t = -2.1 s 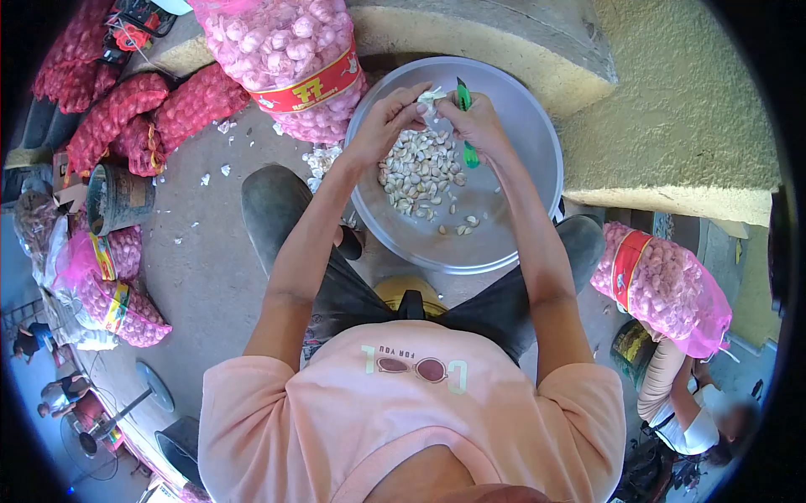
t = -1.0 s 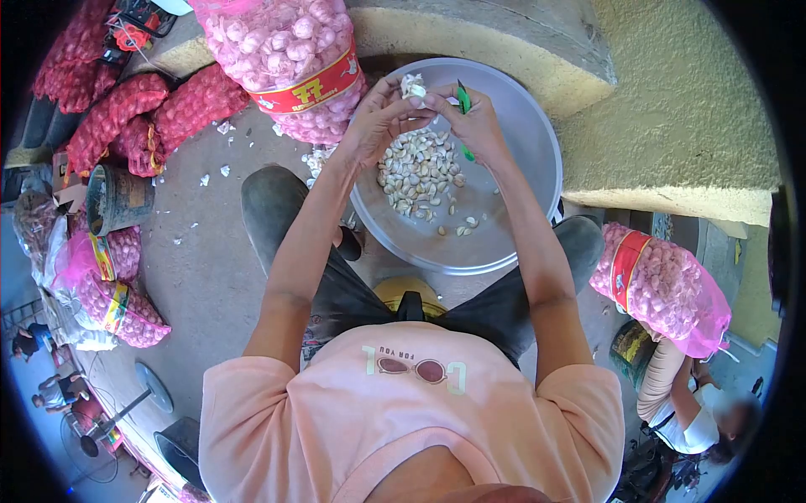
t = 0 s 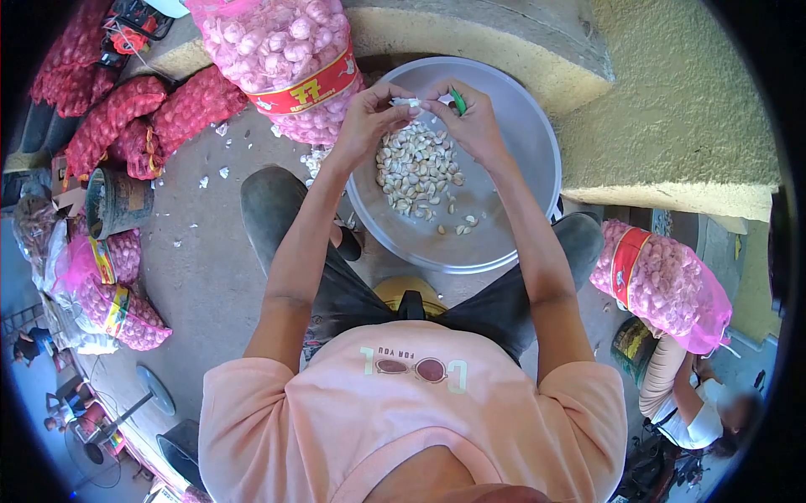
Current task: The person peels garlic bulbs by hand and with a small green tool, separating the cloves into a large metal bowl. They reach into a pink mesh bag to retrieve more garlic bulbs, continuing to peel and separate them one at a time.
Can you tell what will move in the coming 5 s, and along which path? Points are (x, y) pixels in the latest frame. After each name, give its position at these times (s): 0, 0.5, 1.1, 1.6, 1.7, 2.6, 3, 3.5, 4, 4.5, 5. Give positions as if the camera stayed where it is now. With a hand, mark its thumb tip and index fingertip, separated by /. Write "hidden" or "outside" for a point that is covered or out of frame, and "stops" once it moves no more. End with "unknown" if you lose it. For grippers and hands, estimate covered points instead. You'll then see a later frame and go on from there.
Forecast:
green utility knife: (462, 109) (456, 107) (460, 107) (453, 108) (455, 106) (389, 130) (367, 147) (391, 128) (435, 96) (428, 104) (429, 103)
partly split garlic bulb: (407, 103) (414, 107) (410, 98) (418, 97) (421, 97) (348, 62) (328, 60) (373, 73) (398, 82) stops
left hand: (410, 107)/(413, 99) (417, 106)/(421, 103) (415, 99)/(412, 96) (417, 105)/(414, 99) (420, 104)/(417, 102) (341, 65)/(344, 57) (318, 62)/(334, 56) (369, 71)/(381, 67) (393, 86)/(395, 73) (398, 89)/(399, 75) (402, 96)/(400, 70)
right hand: (429, 103)/(430, 99) (427, 101)/(431, 101) (428, 96)/(426, 89) (428, 100)/(429, 96) (431, 99)/(432, 97) (368, 133)/(367, 131) (343, 121)/(344, 131) (403, 69)/(389, 67) (442, 94)/(421, 74) (430, 104)/(416, 72) (423, 108)/(415, 79)

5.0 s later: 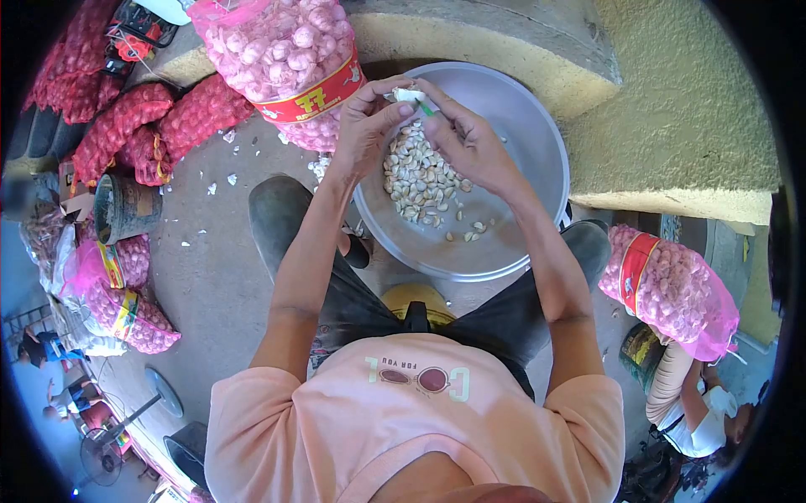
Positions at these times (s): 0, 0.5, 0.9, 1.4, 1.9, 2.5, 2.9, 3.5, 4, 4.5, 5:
green utility knife: (435, 116) (466, 120) (457, 123) (470, 117) (481, 113) (463, 123) (458, 124) (465, 128) (478, 122) (470, 121) (456, 124)
partly split garlic bulb: (407, 96) (420, 102) (425, 107) (432, 110) (422, 105) (432, 115) (427, 118) (433, 122) (442, 109) (436, 107) (436, 111)
left hand: (407, 109)/(405, 82) (418, 112)/(417, 93) (428, 119)/(427, 102) (435, 120)/(433, 103) (422, 117)/(420, 96) (427, 120)/(427, 107) (428, 123)/(424, 115) (420, 115)/(419, 105) (423, 114)/(425, 97) (430, 121)/(433, 108) (439, 138)/(425, 121)
right hand: (428, 121)/(420, 91) (437, 111)/(437, 87) (439, 121)/(440, 119) (452, 98)/(448, 108) (445, 108)/(453, 107) (437, 115)/(435, 116) (431, 116)/(433, 123) (443, 108)/(443, 119) (452, 98)/(450, 111) (442, 114)/(437, 116) (434, 118)/(433, 121)

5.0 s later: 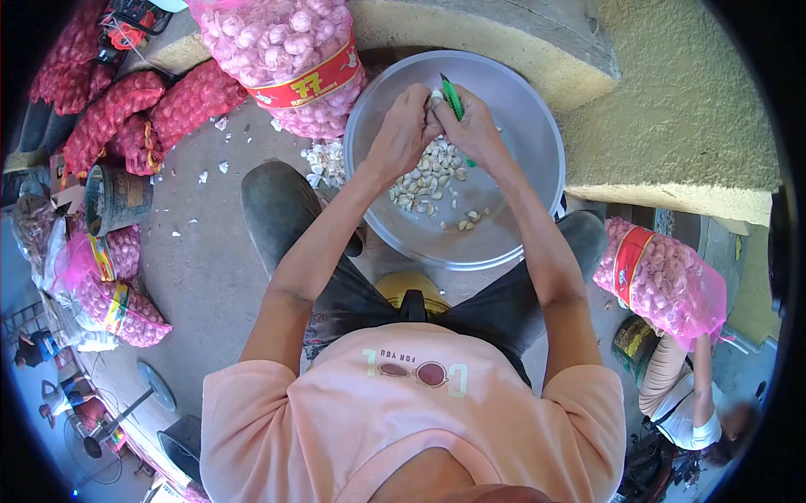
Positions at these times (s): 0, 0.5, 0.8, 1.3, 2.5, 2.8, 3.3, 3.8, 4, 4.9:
green utility knife: (457, 111) (454, 113) (453, 121) (450, 121) (471, 111) (476, 109) (479, 105) (475, 108) (477, 109) (481, 104)
partly split garlic bulb: (437, 97) (437, 99) (437, 103) (426, 97) (421, 87) (425, 88) (433, 96) (430, 85) (434, 89) (438, 90)
left hand: (439, 123)/(426, 106) (437, 118)/(433, 105) (433, 113)/(428, 105) (424, 99)/(418, 93) (428, 96)/(423, 79) (431, 99)/(427, 81) (436, 108)/(441, 96) (426, 96)/(431, 82) (434, 100)/(438, 85) (425, 88)/(433, 81)
right hand: (436, 104)/(434, 106) (442, 102)/(440, 112) (443, 102)/(434, 112) (436, 93)/(426, 101) (432, 95)/(430, 88) (443, 93)/(443, 91) (450, 93)/(449, 91) (444, 90)/(445, 88) (444, 92)/(442, 87) (453, 79)/(446, 74)

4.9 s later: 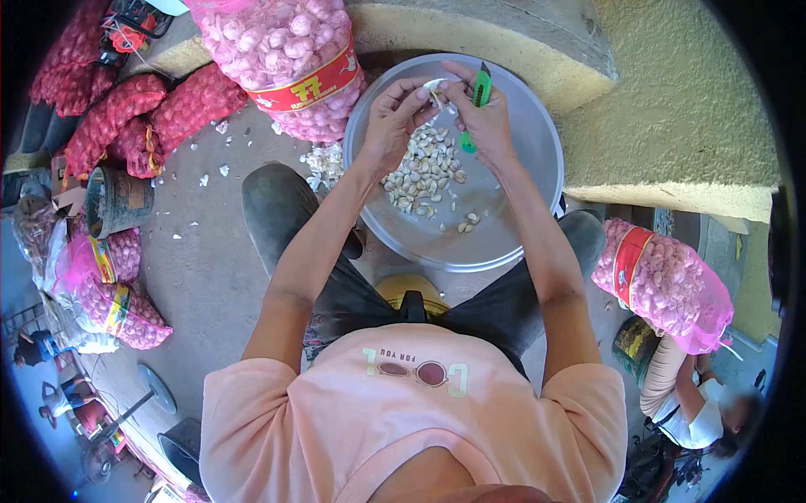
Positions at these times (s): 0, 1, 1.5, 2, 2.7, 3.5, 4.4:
green utility knife: (477, 106) (476, 103) (470, 109) (468, 106) (479, 100) (367, 90) (466, 114)
partly split garlic bulb: (435, 92) (437, 98) (430, 105) (432, 103) (418, 101) hidden (408, 101)
left hand: (422, 90)/(430, 84) (438, 110)/(438, 92) (438, 111)/(433, 91) (436, 110)/(439, 104) (420, 103)/(421, 99) (391, 108)/(395, 105) (409, 96)/(409, 93)
right hand: (449, 80)/(443, 76) (449, 95)/(448, 99) (442, 100)/(444, 106) (446, 107)/(452, 111) (447, 87)/(448, 89) (327, 82)/(335, 78) (445, 93)/(439, 97)

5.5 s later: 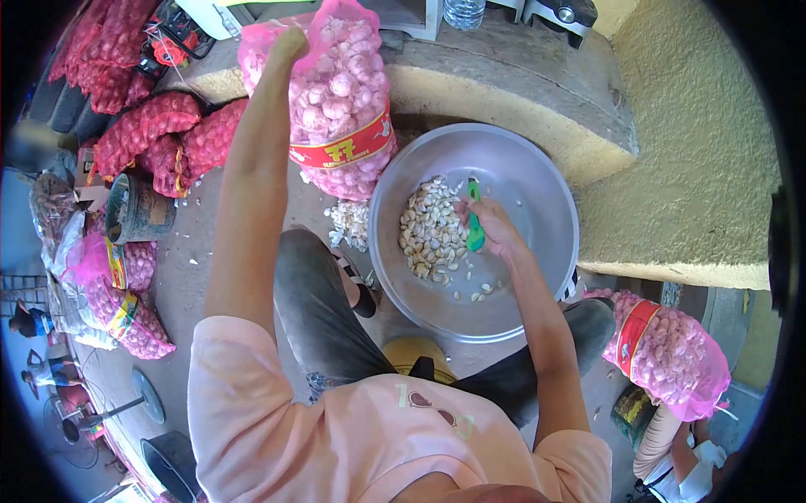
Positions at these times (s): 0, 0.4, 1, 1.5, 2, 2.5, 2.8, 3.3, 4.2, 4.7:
green utility knife: (475, 213) (471, 211) (469, 203) (483, 190) (430, 192) (393, 169) (362, 172) (365, 186) (326, 167) (343, 171)
whole white garlic bulb: hidden hidden (274, 23) (357, 144) (404, 177) (368, 161) (334, 160) (273, 154) (309, 154) (322, 158)
left hand: (303, 36)/(298, 34) (326, 51)/(321, 46) (291, 22)/(276, 18) (340, 128)/(361, 130) (382, 164)/(404, 160) (343, 167)/(371, 146) (311, 162)/(342, 143) (245, 166)/(274, 139) (283, 153)/(319, 141) (295, 152)/(328, 135)
right hand: (467, 201)/(458, 208) (467, 197)/(458, 198) (463, 183)/(453, 189) (450, 190)/(448, 179) (396, 194)/(402, 172) (398, 163)/(386, 147) (355, 174)/(352, 147) (348, 171)/(345, 179) (326, 169)/(317, 145) (342, 179)/(332, 152)

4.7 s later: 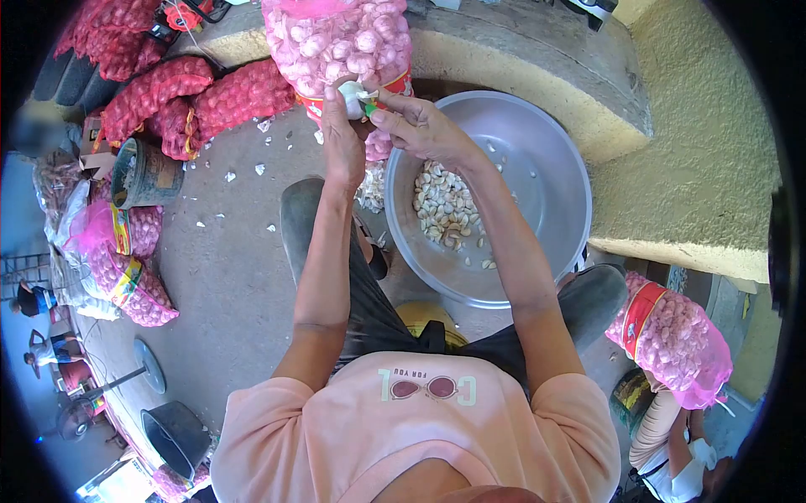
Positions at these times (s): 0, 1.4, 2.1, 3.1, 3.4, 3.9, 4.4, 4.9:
green utility knife: (374, 112) (434, 156) (441, 151) (486, 148) (475, 142) stops
whole white garlic bulb: (353, 99) (396, 119) (396, 113) (459, 128) (448, 123) (450, 132) stops
left hand: (326, 91)/(359, 79) (377, 92)/(398, 102) (379, 100)/(399, 99) (443, 101)/(472, 119) (430, 101)/(462, 112) (440, 95)/(466, 127) (432, 102)/(460, 120) (435, 103)/(463, 124)
right hand: (374, 117)/(362, 95) (417, 144)/(404, 106) (424, 135)/(408, 96) (473, 152)/(463, 112) (459, 142)/(455, 109) (467, 144)/(454, 114) stops

